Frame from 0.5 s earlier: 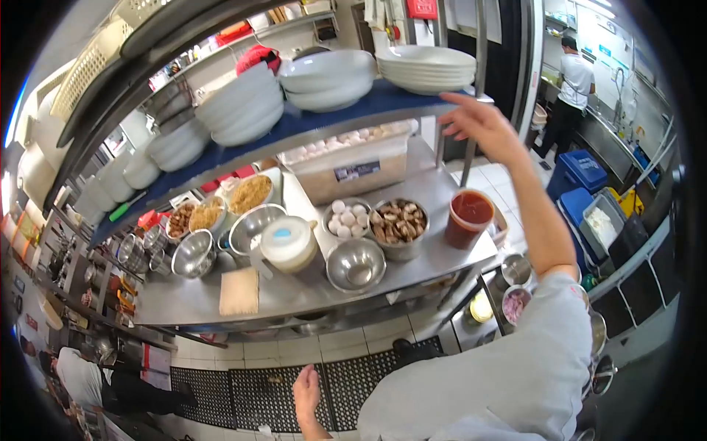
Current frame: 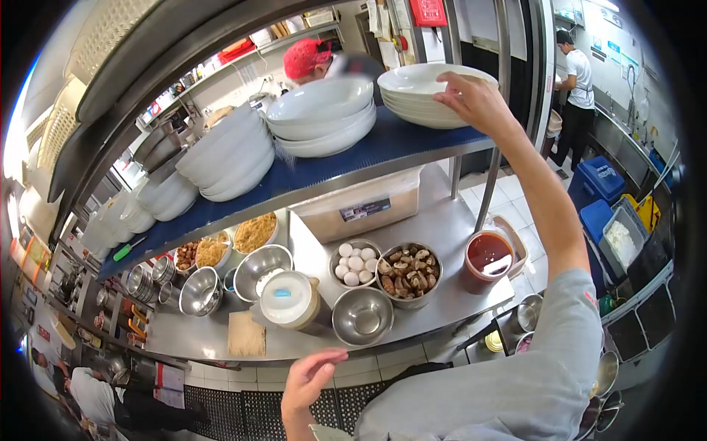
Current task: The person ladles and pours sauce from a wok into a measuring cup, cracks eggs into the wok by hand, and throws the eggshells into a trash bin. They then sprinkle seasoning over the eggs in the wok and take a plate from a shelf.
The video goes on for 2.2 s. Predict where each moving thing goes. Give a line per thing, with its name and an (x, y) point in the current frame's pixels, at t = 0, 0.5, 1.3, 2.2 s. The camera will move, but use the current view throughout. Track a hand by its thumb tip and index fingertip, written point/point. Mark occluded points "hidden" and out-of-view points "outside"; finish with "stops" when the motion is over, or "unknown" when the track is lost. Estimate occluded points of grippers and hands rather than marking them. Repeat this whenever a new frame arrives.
white oval plate: (435, 80) (424, 84) (420, 164) outside
left hand: (333, 369)/(339, 354) (375, 305)/(382, 293) (292, 335)/(346, 273) outside
right hand: (438, 93)/(444, 83) (434, 73)/(437, 53) (567, 149)/(581, 114) outside

